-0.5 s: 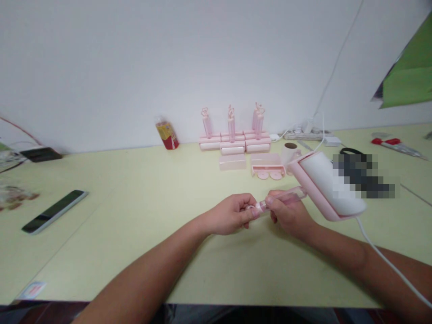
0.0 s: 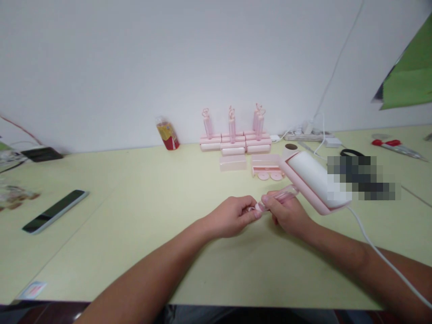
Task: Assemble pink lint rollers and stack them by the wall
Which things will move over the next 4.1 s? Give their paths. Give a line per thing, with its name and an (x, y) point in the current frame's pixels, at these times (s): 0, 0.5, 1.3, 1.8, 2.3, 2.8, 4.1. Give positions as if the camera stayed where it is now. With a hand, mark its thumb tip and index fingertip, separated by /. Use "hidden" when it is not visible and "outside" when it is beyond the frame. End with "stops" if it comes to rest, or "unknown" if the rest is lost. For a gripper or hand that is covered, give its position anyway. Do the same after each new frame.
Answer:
pink lint roller: (309, 183) (303, 184) (295, 175) (245, 187) (237, 198) (236, 202) (240, 199)
translucent pink roller cover: (234, 164) (234, 164) (234, 164) (236, 161) (225, 181) (225, 188) (237, 193)
left hand: (263, 216)/(256, 218) (258, 202)/(258, 202) (261, 197)/(256, 206) (233, 168)/(233, 159) (227, 186)/(232, 181) (229, 193)/(233, 188) (239, 198)/(243, 188)
right hand: (260, 198)/(269, 214) (257, 202)/(262, 215) (267, 194)/(268, 195) (253, 213)/(254, 202) (251, 217)/(251, 210) (251, 218)/(251, 212) (251, 213)/(250, 210)

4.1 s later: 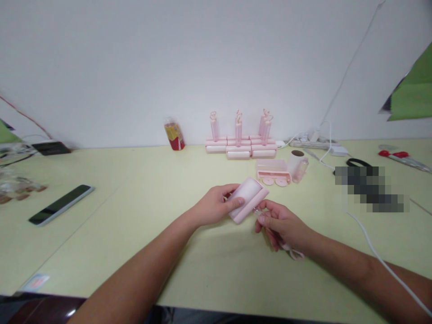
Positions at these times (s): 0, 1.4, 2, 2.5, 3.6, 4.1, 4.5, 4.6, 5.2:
pink lint roller: (248, 202) (213, 156) (213, 149) stops
translucent pink roller cover: (244, 196) (216, 161) (215, 154) (217, 152) (213, 154) stops
round pink end cap: (281, 182) (281, 182) (281, 182) (281, 182) (281, 182) (281, 182) (281, 182) (281, 182) (270, 186)
left hand: (245, 201)/(249, 191) (208, 163)/(208, 157) (208, 154)/(208, 149) (214, 154)/(212, 143) unknown
right hand: (257, 218)/(255, 214) (261, 207)/(253, 207) (259, 209)/(253, 209) (259, 209)/(253, 210) (261, 204)/(258, 203) (261, 204)/(258, 203) (261, 203)/(258, 202) (263, 202)/(260, 200) (278, 187)/(273, 182)

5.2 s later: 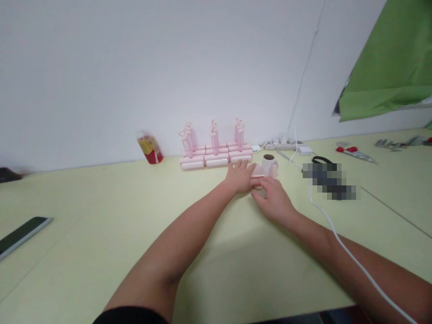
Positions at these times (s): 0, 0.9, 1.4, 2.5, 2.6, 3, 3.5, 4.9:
translucent pink roller cover: (255, 169) (229, 182) (225, 184) (221, 184) stops
pink roller frame: (255, 180) (232, 192) (229, 196) (224, 195) stops
round pink end cap: (248, 192) (233, 201) stops
white adhesive paper roll: (267, 165) (267, 165) (266, 166) (248, 180) stops
translucent pink roller handle: (273, 171) (273, 171) hidden hidden (266, 206) (261, 232) (255, 237) (242, 213)
pink handle cap with loop: hidden hidden hidden hidden hidden hidden (270, 184) (261, 202)
left hand: (257, 181)/(256, 166) (233, 195)/(233, 177) (230, 200)/(228, 180) (222, 210)/(219, 209) (222, 211)/(219, 209) (221, 211)/(221, 207) (246, 246)/(249, 235) (235, 222)/(232, 217)
right hand: (255, 193)/(251, 188) (240, 216)/(234, 198) (263, 167)/(265, 159) (249, 178)/(248, 174) (248, 178)/(248, 173) (246, 178)/(246, 166) (268, 188)/(269, 187) (266, 204)/(259, 205)

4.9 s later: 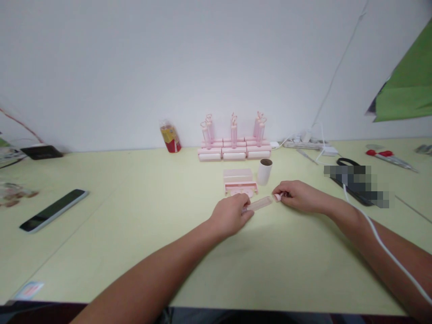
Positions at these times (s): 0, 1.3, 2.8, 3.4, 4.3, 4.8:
round pink end cap: (236, 192) (236, 192) (236, 192) (237, 193) (236, 194) (240, 204)
translucent pink roller handle: (257, 205) (252, 212) (264, 221) (293, 164) (283, 187) (282, 186)
pink handle cap with loop: (277, 197) (268, 209) (276, 218) (283, 210) (293, 201) (292, 201)
left hand: (251, 213)/(247, 207) (254, 222)/(251, 212) (270, 231)/(260, 219) (248, 211)/(244, 196) (244, 211)/(241, 204) (241, 210)/(241, 204)
right hand: (283, 199)/(275, 199) (266, 213)/(266, 216) (271, 227)/(271, 225) (297, 170)/(301, 163) (285, 177)/(287, 176) (267, 176)/(267, 169)

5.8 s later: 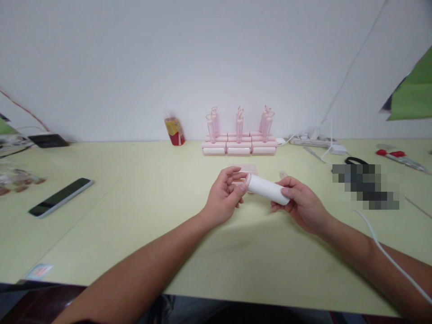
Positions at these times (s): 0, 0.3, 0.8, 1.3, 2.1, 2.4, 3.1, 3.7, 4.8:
round pink end cap: (248, 182) (249, 182) (258, 193) (261, 193) hidden hidden hidden hidden hidden
round pink end cap: (251, 188) (251, 188) (251, 188) (251, 188) (251, 188) (253, 191) (260, 205) (273, 188) (269, 180)
white adhesive paper roll: (269, 190) (268, 190) (273, 214) (272, 217) (248, 204) (235, 180) (239, 179) (252, 185) (248, 180)
left hand: (247, 186)/(240, 172) (247, 186)/(241, 173) (256, 199)/(259, 193) (247, 190)/(236, 170) (247, 194)/(241, 187) (224, 168)/(222, 173) (228, 169)/(224, 174) (242, 180)/(233, 183) (240, 176)/(233, 178)
right hand: (280, 189)/(279, 188) (280, 191)/(277, 189) (274, 216)/(262, 191) (273, 218)/(264, 188) (266, 200)/(257, 192) (260, 206)/(251, 192) (260, 208)/(257, 203) (274, 195)/(278, 192) (273, 202)/(270, 182)

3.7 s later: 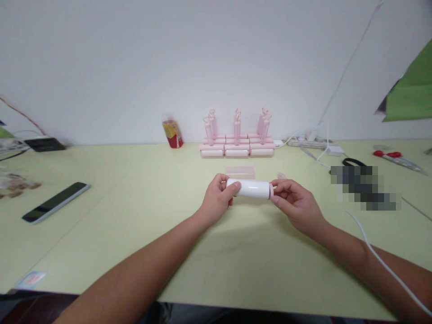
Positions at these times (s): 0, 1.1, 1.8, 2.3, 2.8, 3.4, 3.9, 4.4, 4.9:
pink roller frame: hidden hidden (253, 184) (245, 190) (252, 208) (255, 223) (258, 232) (259, 236) (261, 225)
round pink end cap: (271, 191) (267, 183) (246, 190) (228, 209) (224, 211) (228, 218) (236, 228) hidden hidden
white adhesive paper roll: (250, 188) (246, 183) (231, 183) (225, 192) (225, 196) (231, 200) (240, 207) (247, 215) (252, 207)
left hand: (240, 183)/(231, 186) (238, 179)/(231, 181) (217, 164)/(223, 173) (220, 168)/(224, 176) (228, 175)/(231, 182) (234, 180)/(235, 184) (249, 186)/(244, 189) (258, 196)/(256, 197) (263, 229)/(260, 187)
right hand: (272, 198)/(276, 195) (271, 205)/(268, 185) (261, 207)/(255, 189) (260, 204)/(254, 188) (269, 205)/(263, 203) (270, 208)/(265, 209) (265, 204)/(264, 203) (264, 201)/(271, 206) (265, 203)/(275, 203)

